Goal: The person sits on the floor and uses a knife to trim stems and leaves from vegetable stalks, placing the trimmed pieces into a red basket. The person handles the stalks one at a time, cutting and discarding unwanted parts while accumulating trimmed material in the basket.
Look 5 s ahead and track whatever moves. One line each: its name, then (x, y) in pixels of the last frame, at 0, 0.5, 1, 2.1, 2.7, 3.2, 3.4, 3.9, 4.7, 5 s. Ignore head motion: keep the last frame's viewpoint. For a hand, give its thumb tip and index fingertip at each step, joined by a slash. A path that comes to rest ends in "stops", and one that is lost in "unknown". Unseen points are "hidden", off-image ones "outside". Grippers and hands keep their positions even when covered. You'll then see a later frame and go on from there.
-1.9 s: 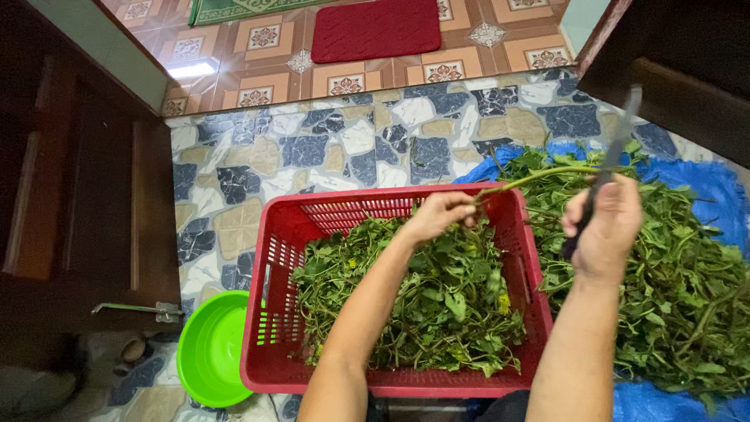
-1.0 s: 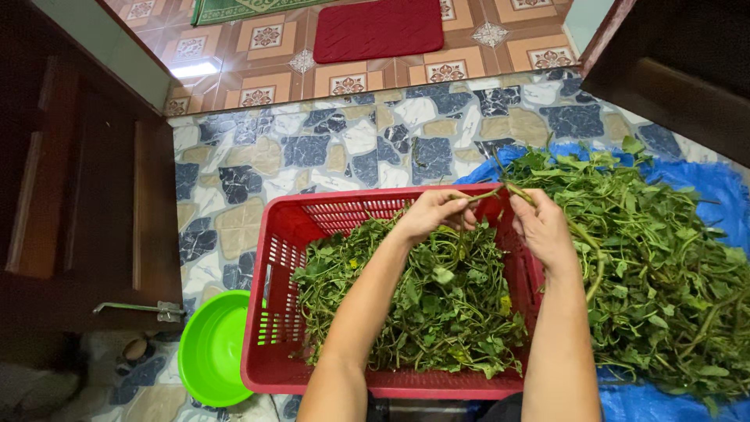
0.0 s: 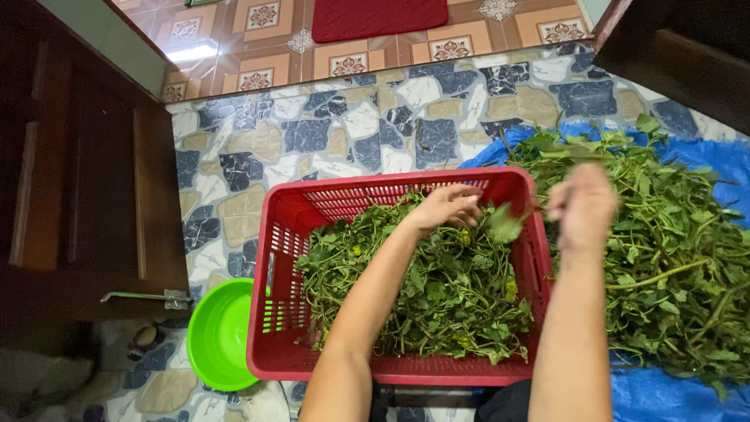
black-handled knife: (553, 185) (571, 189) (532, 179) (493, 212) (476, 185) (517, 177) (507, 185) (484, 205) (561, 165) (512, 209)
curved leafy vine stalk: hidden (437, 229) (446, 161) (464, 178) (466, 181) (462, 206) (443, 213) (447, 185) (484, 195) (469, 173)
left hand: (475, 198)/(480, 191) (454, 229)/(456, 223) (428, 170)/(431, 158) (451, 181)/(454, 169) (456, 177)/(456, 173) (457, 210)/(453, 206) (449, 209)/(442, 209) (440, 174)/(440, 175) (471, 197)/(470, 200) (461, 181)/(459, 176)
right hand: (582, 166)/(569, 181) (585, 172)/(572, 172) (533, 172)/(519, 160) (490, 194)/(480, 173) (480, 195)/(475, 166) (515, 181)/(507, 182) (496, 187)/(488, 187) (484, 194)/(469, 204) (548, 178)/(577, 174) (506, 190)/(506, 174)

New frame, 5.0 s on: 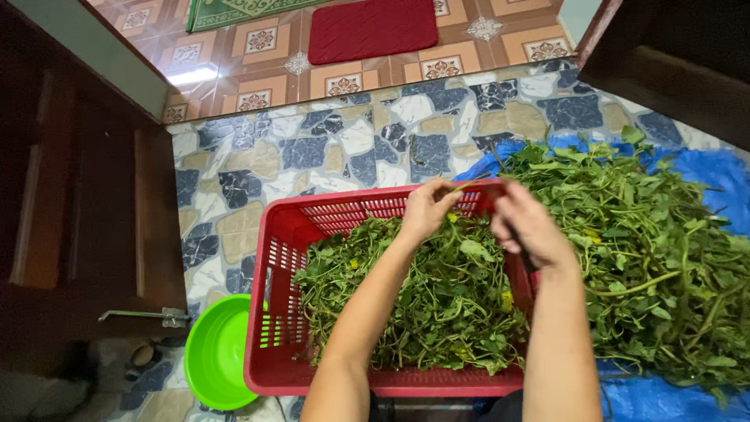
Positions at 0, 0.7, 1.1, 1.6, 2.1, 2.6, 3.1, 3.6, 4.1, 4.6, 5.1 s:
black-handled knife: (506, 220) (592, 198) (495, 203) (467, 203) (476, 208) (448, 217) (465, 202) (525, 220) (506, 183) (536, 176) (502, 183)
bent leafy vine stalk: hidden (431, 237) (462, 197) (464, 202) (465, 204) (484, 207) (477, 196) (469, 193) (494, 212) (482, 214) (452, 181)
left hand: (455, 194)/(453, 189) (437, 243)/(434, 237) (433, 208)/(436, 203) (447, 215)/(447, 211) (433, 208)/(438, 202) (427, 212)/(435, 202) (428, 203)/(431, 190) (440, 193)/(445, 184) (463, 220)/(474, 210) (457, 210)/(464, 203) (427, 180)/(432, 175)
right hand: (499, 201)/(498, 186) (610, 187)/(596, 198) (492, 200)/(482, 186) (470, 209)/(462, 193) (477, 218)/(472, 187) (447, 227)/(452, 205) (464, 210)/(469, 186) (519, 188)/(523, 165) (502, 193)/(527, 161) (530, 189)/(538, 170) (476, 211)/(484, 175)

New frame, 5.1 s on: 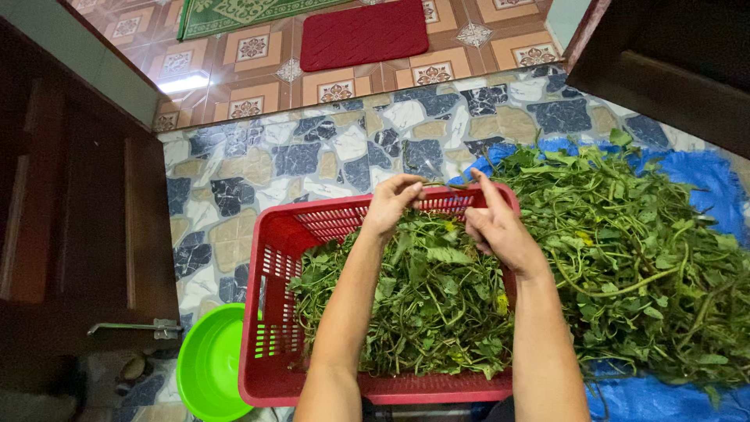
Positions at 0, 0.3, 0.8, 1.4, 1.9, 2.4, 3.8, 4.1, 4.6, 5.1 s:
black-handled knife: (495, 186) (475, 191) (517, 216) (541, 187) (473, 215) (530, 185) (502, 192) (519, 236) (478, 217) (592, 192)
bent leafy vine stalk: (445, 185) (454, 181) (460, 191) (467, 211) (462, 209) (468, 203) (468, 213) (455, 210) (457, 221) hidden
left hand: (421, 185)/(426, 180) (437, 194)/(447, 192) (454, 203)/(461, 198) (449, 224)/(451, 231) (456, 217)/(457, 227) (433, 221)/(436, 229) (453, 216)/(458, 223) (456, 202)/(462, 207) (465, 212)/(472, 219) (459, 266)/(451, 261)
right hand: (470, 215)/(477, 179) (477, 202)/(486, 186) (510, 202)/(512, 184) (553, 182)/(539, 181) (476, 218)/(477, 197) (532, 190)/(543, 194) (498, 199)/(512, 200) (506, 208)/(512, 184) (478, 227)/(482, 203) (581, 196)/(624, 200)

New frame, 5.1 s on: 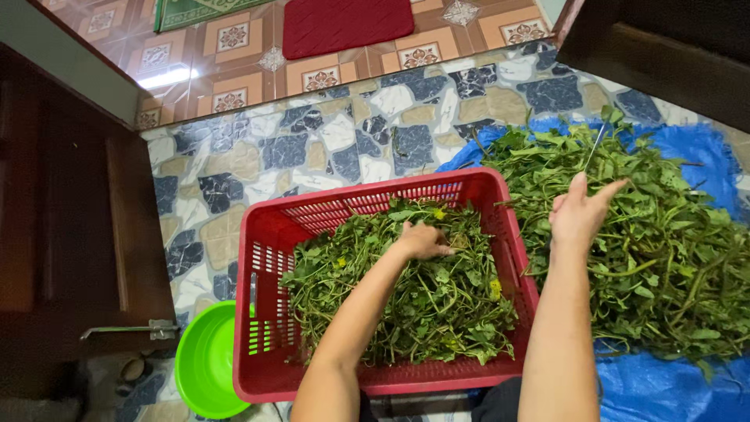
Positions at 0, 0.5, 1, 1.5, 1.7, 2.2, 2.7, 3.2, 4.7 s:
black-handled knife: (585, 171) (517, 168) (517, 176) (514, 164) (515, 162) (519, 158) (483, 174) (447, 190) (486, 199)
arched leafy vine stalk: hidden (453, 243) (464, 200) (455, 142) (454, 197) (457, 193) (454, 196) (428, 185) (427, 162)
left hand: (454, 252)/(447, 247) (449, 238)/(454, 237) (449, 222)/(450, 218) (424, 182)/(432, 174) (438, 204)/(448, 197) (444, 206)/(446, 215) (415, 208)/(417, 216) (418, 187)/(427, 192) (406, 173)/(417, 179)
right hand: (573, 176)/(617, 178) (512, 177)/(515, 165) (508, 178)/(511, 169) (526, 169)/(512, 140) (472, 204)/(467, 164) (518, 168)/(529, 160) (618, 173)/(608, 183) (451, 199)/(466, 155) (495, 199)/(490, 206)

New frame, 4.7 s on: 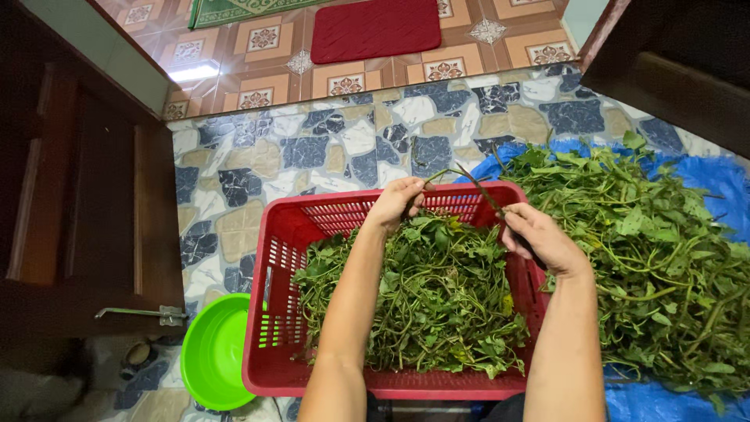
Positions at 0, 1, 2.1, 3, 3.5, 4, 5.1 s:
black-handled knife: (500, 215) (479, 213) hidden (487, 195) (489, 198) (511, 190) (511, 213)
arched leafy vine stalk: (443, 173) (473, 205) (433, 180) (446, 182) (441, 174) (426, 170) (446, 209)
left hand: (422, 182)/(432, 189) (462, 207)/(469, 217) (427, 177)/(440, 178) (434, 176)/(442, 176) (446, 178)/(451, 177) (424, 168)/(431, 171) (454, 197)/(454, 208)
right hand: (509, 215)/(503, 222) (488, 219)/(494, 190) (488, 205)/(480, 194) (484, 199)/(484, 184) (493, 197)/(481, 183) (514, 191)/(501, 182) (494, 208)/(499, 206)

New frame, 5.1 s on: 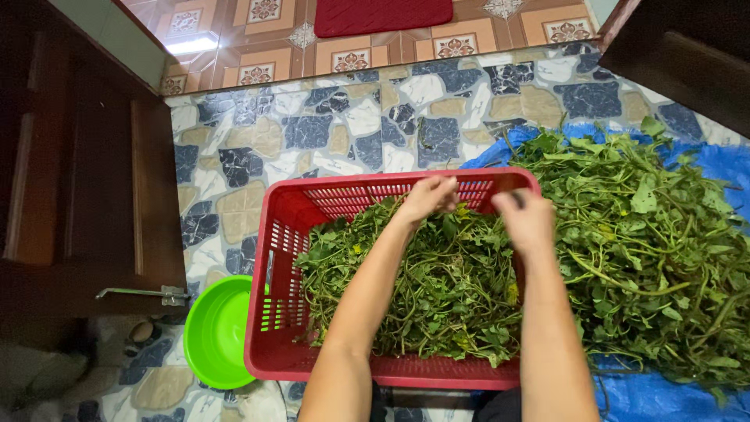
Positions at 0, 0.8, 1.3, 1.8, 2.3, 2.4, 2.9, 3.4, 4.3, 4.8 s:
black-handled knife: (518, 199) (508, 168) (500, 167) (469, 168) (495, 201) (501, 190) (543, 169) (475, 185) (494, 173) (505, 166)
thin green vine stalk: hidden (428, 173) (449, 155) (460, 176) (491, 173) (491, 178) (497, 185) (491, 176) (487, 162) (483, 169)
left hand: (459, 181)/(459, 193) (416, 181)/(419, 184) (425, 161)/(431, 163) (455, 179)/(456, 189) (481, 184)/(484, 193) (482, 190)/(483, 200) (473, 205)/(478, 211) (463, 185)/(468, 191) (478, 171)/(484, 181) (473, 175)/(476, 185)
right hand: (501, 194)/(506, 192) (512, 173)/(498, 172) (507, 168)/(503, 143) (468, 176)/(485, 169) (501, 182)/(506, 155) (499, 180)/(489, 168) (551, 167)/(531, 165) (484, 195)/(509, 153) (545, 179)/(577, 151) (509, 181)/(505, 159)

